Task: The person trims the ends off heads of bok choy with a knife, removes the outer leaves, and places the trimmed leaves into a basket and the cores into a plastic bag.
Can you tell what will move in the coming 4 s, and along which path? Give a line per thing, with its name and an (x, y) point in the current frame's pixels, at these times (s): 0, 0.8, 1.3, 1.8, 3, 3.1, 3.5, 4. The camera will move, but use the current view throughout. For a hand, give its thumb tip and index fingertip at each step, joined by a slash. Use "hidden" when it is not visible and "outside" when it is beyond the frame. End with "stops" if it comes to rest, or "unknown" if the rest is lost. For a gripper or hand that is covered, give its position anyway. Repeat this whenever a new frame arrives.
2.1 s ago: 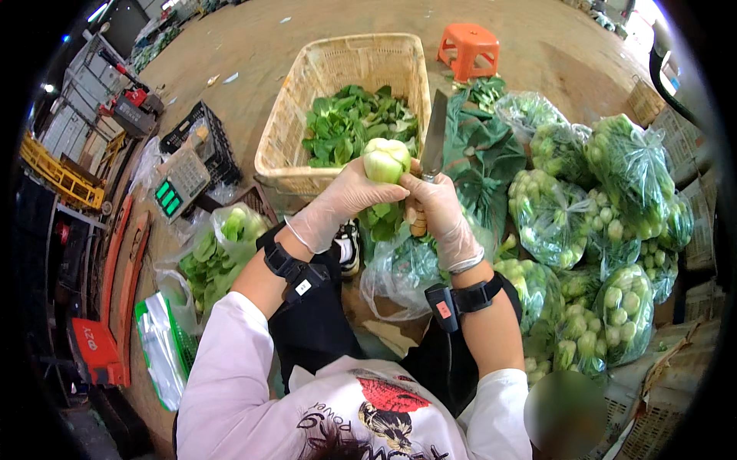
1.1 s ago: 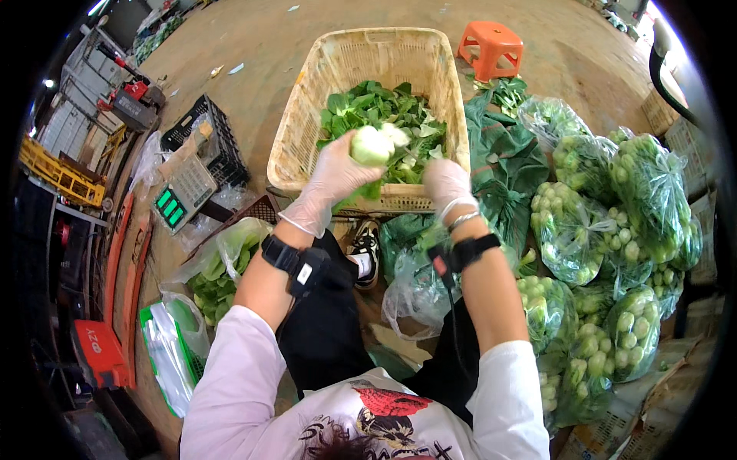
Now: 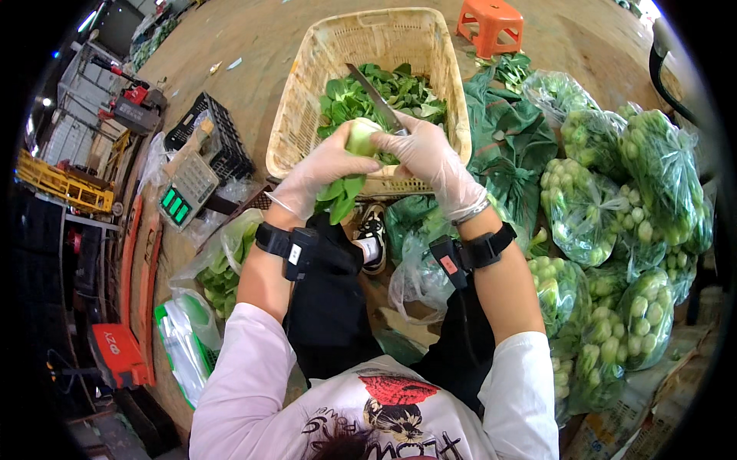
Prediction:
kitchen knife: (382, 106) (435, 96) (399, 103) (415, 88) (365, 121) (343, 142) (348, 141) hidden
head of bok choy: (354, 161) (353, 172) (369, 180) (344, 173) (345, 169) (347, 172) (343, 171) (333, 151)
left hand: (380, 161)/(377, 133) (373, 147)/(380, 143) (378, 133)/(395, 124) (340, 120)/(369, 130) (358, 148)/(367, 130) (367, 155)/(366, 133) (370, 154)/(369, 136) (343, 123)/(327, 104)
right hand: (376, 143)/(383, 120) (415, 121)/(430, 109) (391, 131)/(393, 136) (408, 118)/(434, 91) (389, 136)/(400, 129) (375, 147)/(384, 140) (381, 144)/(387, 136) (421, 149)/(435, 153)

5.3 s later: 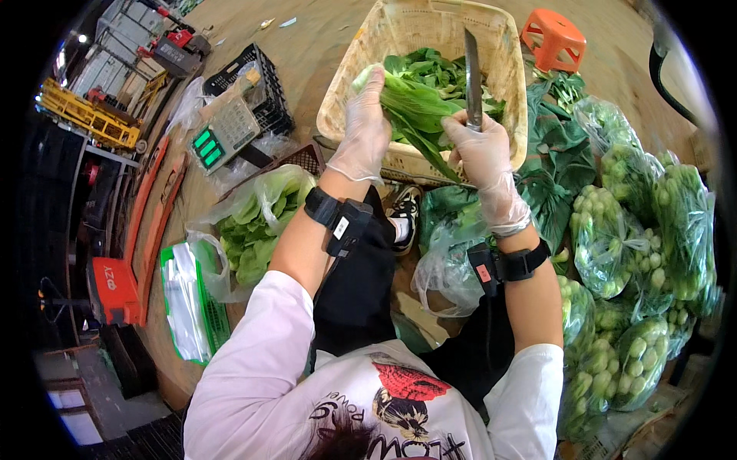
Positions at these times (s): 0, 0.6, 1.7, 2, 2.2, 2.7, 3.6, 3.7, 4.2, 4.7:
kitchen knife: (473, 94) (511, 90) (442, 121) (321, 172) (287, 230) (297, 229) (284, 190) (288, 182) (427, 181) (587, 222)
head of bok choy: (412, 109) (406, 97) (210, 239) (190, 252) (212, 242) (246, 244) (240, 233) (236, 222) hidden hidden
left hand: (376, 67)/(382, 69) (350, 69)/(360, 74) (143, 240)/(153, 207) (172, 260)/(175, 242) (200, 242)/(204, 222) (184, 257)/(192, 231) (274, 215)/(272, 201) (285, 217)/(286, 214) (294, 205)/(287, 188) (502, 265)/(502, 262)
right hand: (444, 121)/(449, 125) (484, 117)/(494, 113) (418, 157)/(425, 144) (288, 212)/(291, 196) (274, 275)/(278, 278) (281, 274)/(284, 269) (284, 228)/(295, 200) (287, 225)/(289, 220) (410, 201)/(428, 179) (565, 255)/(567, 237)

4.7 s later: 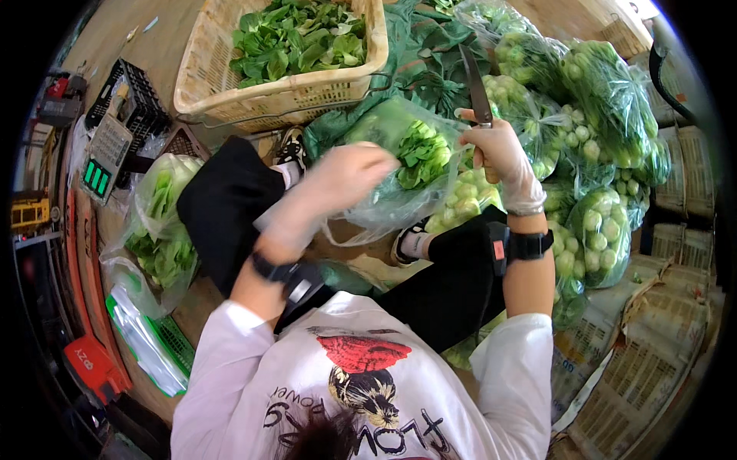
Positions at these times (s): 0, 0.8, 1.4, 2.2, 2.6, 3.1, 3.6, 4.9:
kitchen knife: (479, 98) (462, 91) (483, 56) (361, 27) (290, 43) (272, 64) hidden outside
head of bok choy: hidden hidden (398, 128) (293, 95) (266, 68) (258, 65) (254, 76) (210, 104)
left hand: (387, 167)/(389, 166) (415, 135)/(411, 125) (409, 139)/(395, 83) (288, 79)/(313, 42) (294, 72)/(278, 42) (289, 75)/(271, 37) (277, 60)/(246, 38) (185, 82)/(241, 46)
right hand: (463, 137)/(462, 120) (463, 113)/(466, 101) (453, 76)/(455, 59) (310, 89)/(315, 59) (314, 56)/(327, 42) (300, 71)/(309, 62) (352, 65)/(352, 70) (310, 28)/outside

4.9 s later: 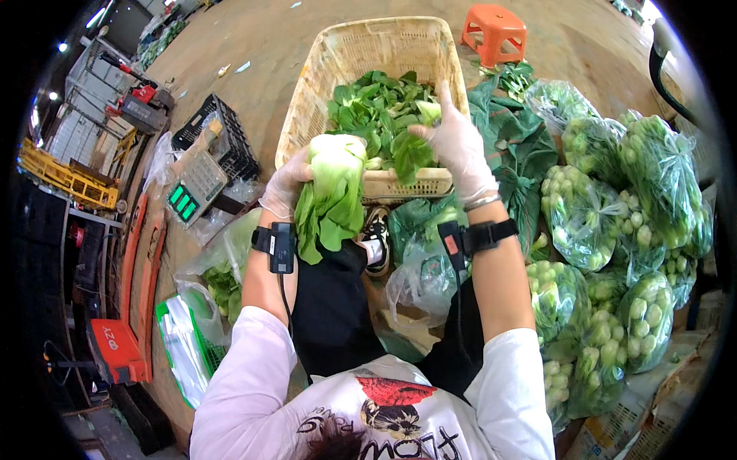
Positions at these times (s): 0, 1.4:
kitchen knife: (444, 92) (405, 106)
left hand: (316, 169)/(358, 138) (325, 161)/(366, 151)
right hand: (414, 128)/(444, 92) (391, 150)/(402, 116)

